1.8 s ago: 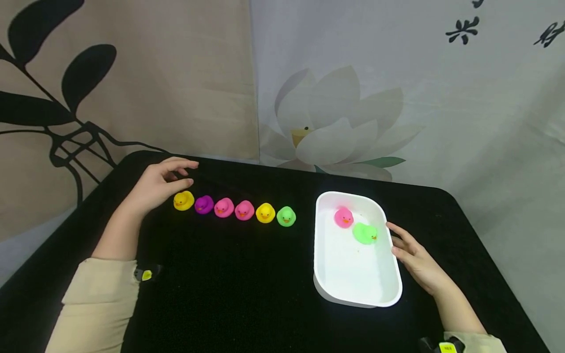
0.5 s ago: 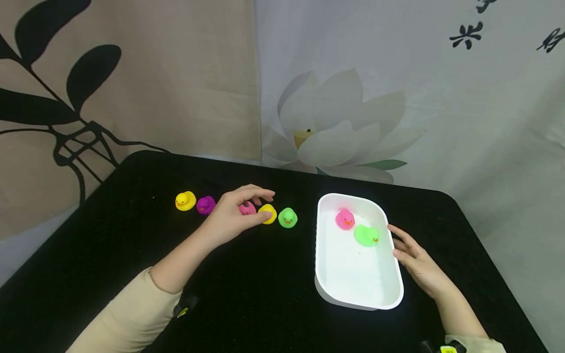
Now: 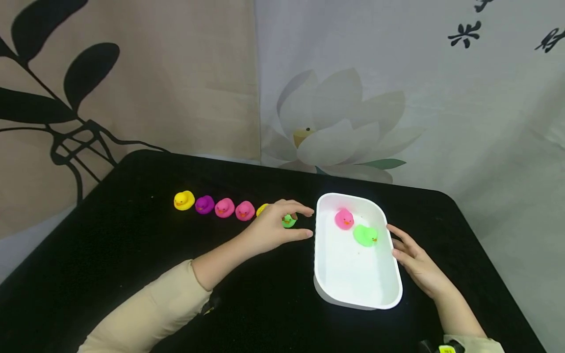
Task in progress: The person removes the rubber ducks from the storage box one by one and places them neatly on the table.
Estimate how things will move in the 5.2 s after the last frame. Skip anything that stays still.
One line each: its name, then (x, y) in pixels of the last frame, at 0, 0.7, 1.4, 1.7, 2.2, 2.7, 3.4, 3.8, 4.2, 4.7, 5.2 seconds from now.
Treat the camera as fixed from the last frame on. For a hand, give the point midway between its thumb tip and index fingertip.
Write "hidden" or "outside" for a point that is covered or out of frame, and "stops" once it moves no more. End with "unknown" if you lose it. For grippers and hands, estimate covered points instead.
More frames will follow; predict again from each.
pink rubber duck: (344, 219) (344, 219) (344, 219) (344, 219) (345, 220) (345, 220) (345, 222) (345, 218) (341, 213) (333, 208) (325, 205)
left hand: (306, 223) (334, 218) (343, 216) (343, 216) (343, 218) (343, 217) (343, 217) (344, 215) (338, 210) (330, 206) (320, 204)

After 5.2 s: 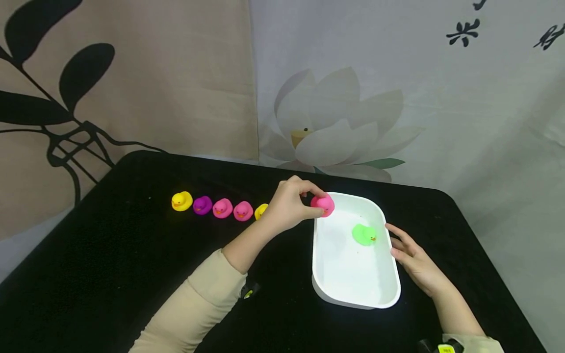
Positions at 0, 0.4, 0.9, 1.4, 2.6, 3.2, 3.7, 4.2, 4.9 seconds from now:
pink rubber duck: (323, 205) (307, 205) (281, 202) (246, 197) (190, 184) (171, 185) (160, 189) (159, 194) (162, 198)
left hand: (319, 204) (302, 203) (275, 202) (239, 197) (182, 181) (160, 180) (152, 183) (150, 187) (153, 191)

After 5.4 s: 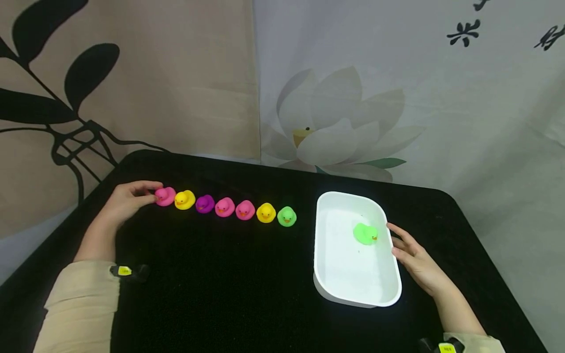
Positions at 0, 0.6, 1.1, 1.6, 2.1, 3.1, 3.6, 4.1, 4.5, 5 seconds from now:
left hand: (155, 188) (171, 168) (206, 171) (247, 193) (290, 216) (353, 237) (365, 232) stops

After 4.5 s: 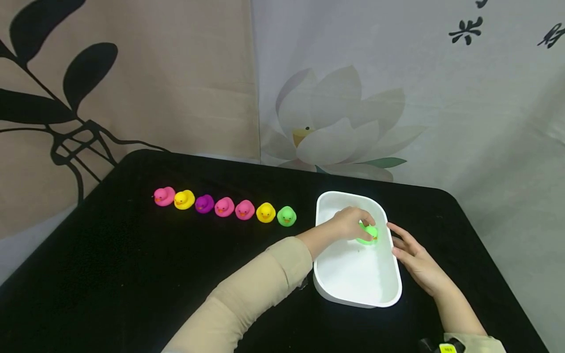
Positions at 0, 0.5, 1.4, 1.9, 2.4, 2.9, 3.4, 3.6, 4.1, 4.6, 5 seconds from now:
green rubber duck: (367, 233) (367, 233) (367, 230) (370, 221) (369, 215) (351, 213) (312, 209) (299, 208) (269, 202) (234, 195) (211, 190)
left hand: (368, 232) (368, 232) (369, 229) (373, 218) (368, 212) (349, 211) (309, 209) (296, 207) (265, 202) (228, 196) (206, 189)

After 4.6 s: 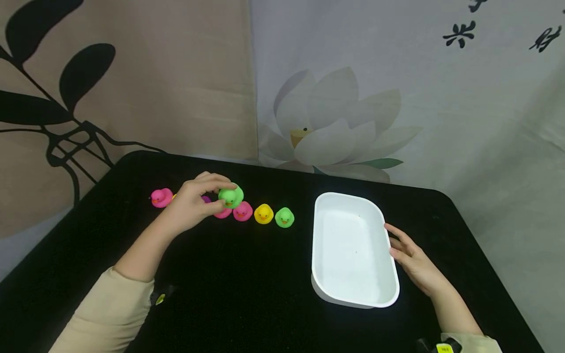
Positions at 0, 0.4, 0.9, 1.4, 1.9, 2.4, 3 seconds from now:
green rubber duck: (231, 196) (208, 191) (183, 185) (163, 182) (145, 181) (136, 186) (139, 190)
left hand: (225, 197) (203, 190) (177, 184) (157, 180) (137, 178) (130, 180) (135, 182)

